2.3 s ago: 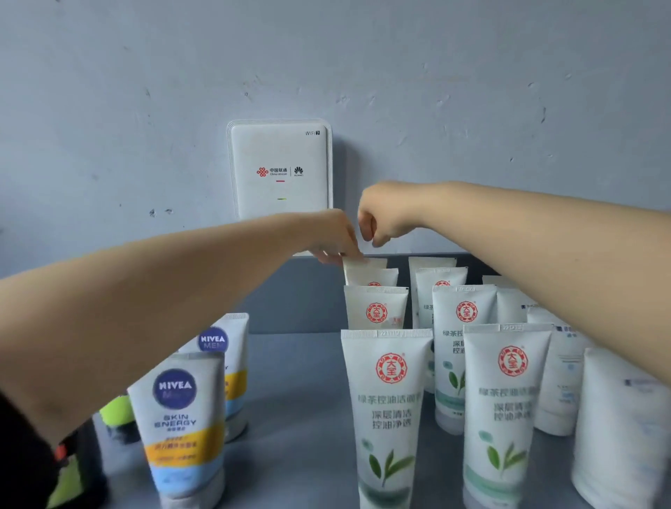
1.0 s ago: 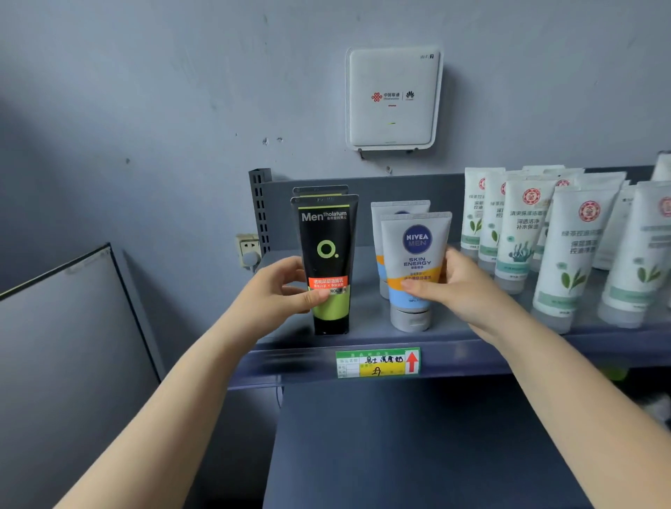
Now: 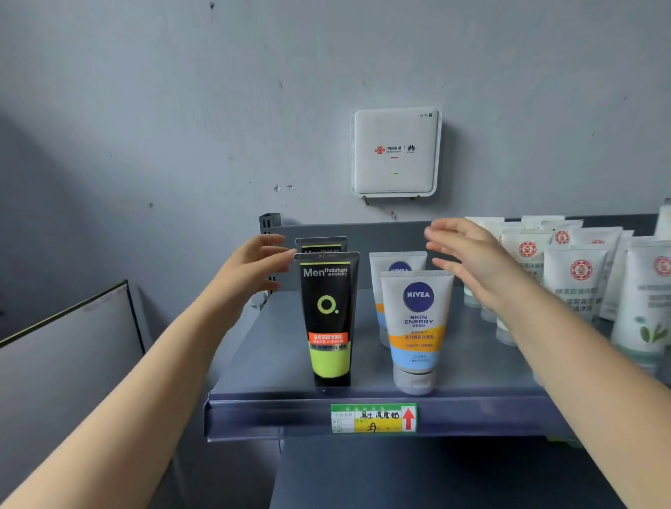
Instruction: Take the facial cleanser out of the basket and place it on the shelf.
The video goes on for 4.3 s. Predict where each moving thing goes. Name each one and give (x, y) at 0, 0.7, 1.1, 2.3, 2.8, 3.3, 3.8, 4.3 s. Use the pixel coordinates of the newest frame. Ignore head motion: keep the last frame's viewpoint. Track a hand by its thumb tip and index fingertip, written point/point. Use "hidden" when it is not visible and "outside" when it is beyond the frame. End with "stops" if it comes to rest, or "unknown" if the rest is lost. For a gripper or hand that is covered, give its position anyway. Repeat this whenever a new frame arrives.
Nivea Men cleanser tube: (381, 294) (387, 298) (385, 298) (385, 297) (386, 296) (413, 309) stops
white green-tea cleanser tube: (572, 289) (572, 289) (572, 289) (572, 289) (572, 289) (572, 289) (572, 289) (566, 317)
left hand: (294, 256)/(291, 241) (320, 287)/(329, 276) (311, 245)/(322, 252) (315, 256)/(324, 245) (312, 255)/(319, 252) (356, 175)/(364, 160) (587, 257)/(577, 232) (576, 272)/(571, 264)
right hand: (422, 232)/(423, 227) (407, 269)/(405, 266) (409, 263)/(403, 260) (408, 259)/(401, 256) (408, 261)/(401, 257) (484, 193)/(477, 187) (653, 249)/(630, 233) (657, 271)/(632, 267)

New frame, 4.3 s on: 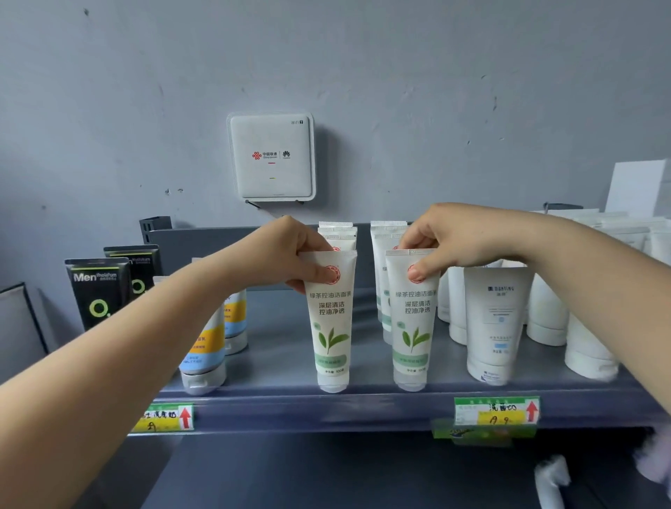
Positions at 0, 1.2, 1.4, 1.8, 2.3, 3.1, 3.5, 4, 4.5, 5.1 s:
left hand: (336, 278)/(341, 270) (332, 253)/(336, 256) (340, 255)/(336, 258) (338, 257)/(345, 257) (337, 258)/(342, 260) (339, 226)/(342, 224) (339, 237)/(346, 239) (338, 239)/(344, 242) (338, 239)/(343, 242) (345, 207)/(346, 210)
right hand: (408, 276)/(395, 272) (395, 255)/(405, 255) (402, 254)/(411, 252) (403, 256)/(406, 260) (403, 254)/(401, 257) (389, 228)/(382, 224) (391, 237)/(388, 239) (398, 238)/(393, 241) (396, 238)/(391, 240) (393, 218)/(391, 220)

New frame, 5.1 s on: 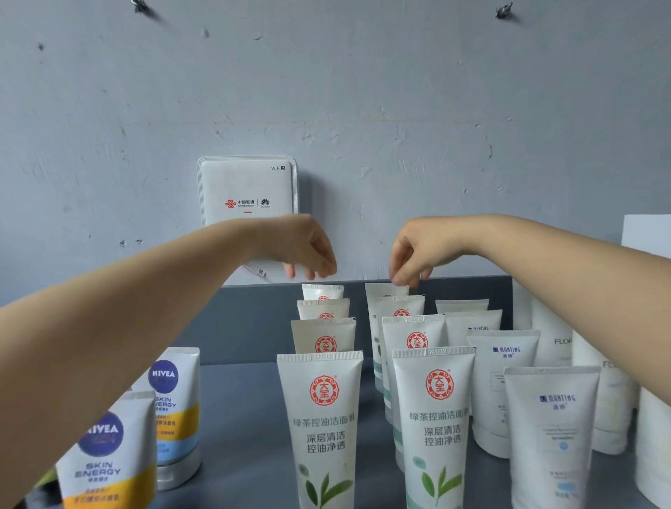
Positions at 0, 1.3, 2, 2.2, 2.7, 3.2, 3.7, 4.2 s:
left hand: (335, 269)/(336, 273) (334, 288)/(334, 286) (544, 302)/(529, 284) (551, 369)/(532, 334) (527, 383)/(535, 383) (551, 370)/(547, 366) (473, 333)/(465, 328) (479, 340)/(470, 343)
right hand: (394, 283)/(392, 286) (391, 289)/(381, 285) (571, 293)/(553, 286) (590, 357)/(556, 335) (574, 382)/(555, 380) (575, 375)/(557, 374) (520, 336)/(522, 332) (524, 337)/(514, 335)

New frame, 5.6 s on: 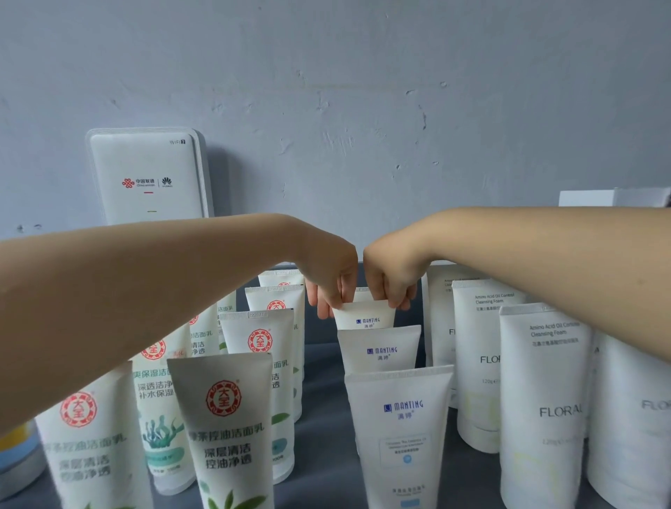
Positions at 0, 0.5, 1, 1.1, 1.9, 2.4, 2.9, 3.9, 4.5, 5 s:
white Floral oil-control cleanser tube: (545, 415) (545, 415) (545, 415) (545, 415) (545, 415) (545, 415) (535, 410) (520, 412) (523, 414) (521, 419)
white Floral moisturizing cleanser tube: (634, 415) (634, 415) (634, 415) (634, 415) (634, 415) (634, 415) (625, 401) (633, 406) (650, 412) (652, 416)
left hand: (341, 304)/(343, 310) (350, 274)/(344, 281) (355, 290)/(352, 286) (354, 295)/(349, 294) (348, 259)/(343, 263) (500, 269)/(492, 257) (574, 342)/(533, 286) (567, 386)/(559, 344) (577, 366)/(517, 312) (501, 264)/(503, 245)
right hand: (389, 301)/(380, 300) (382, 269)/(377, 271) (385, 291)/(380, 286) (389, 298)/(384, 294) (379, 259)/(371, 252) (560, 269)/(545, 255) (660, 359)/(648, 312) (669, 372)/(651, 334) outside (588, 278)/(572, 266)

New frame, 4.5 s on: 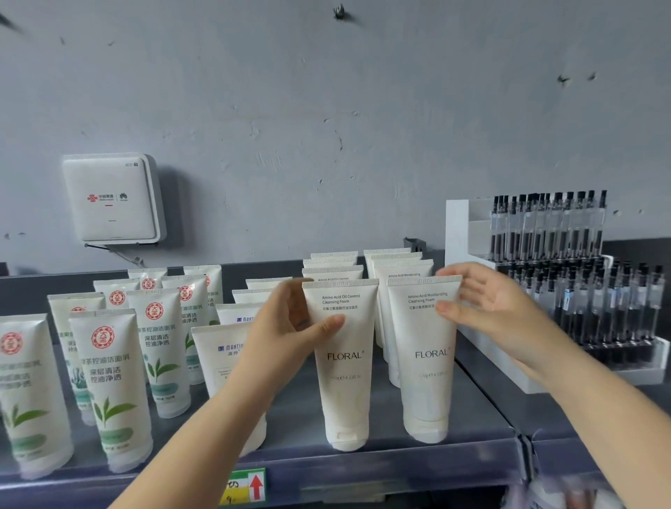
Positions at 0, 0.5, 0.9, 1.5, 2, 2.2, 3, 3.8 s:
left hand: (347, 319)/(325, 286) (327, 254)/(332, 241) (329, 282)/(340, 280) (326, 282)/(343, 281) (328, 233)/(335, 232) (331, 260)/(337, 257) (328, 271)/(339, 266) (331, 263)/(338, 263)
right hand: (431, 308)/(430, 278) (400, 265)/(394, 257) (402, 285)/(402, 287) (405, 286)/(401, 289) (392, 237)/(392, 235) (390, 261)/(385, 254) (398, 267)/(405, 265) (391, 264)/(390, 268)

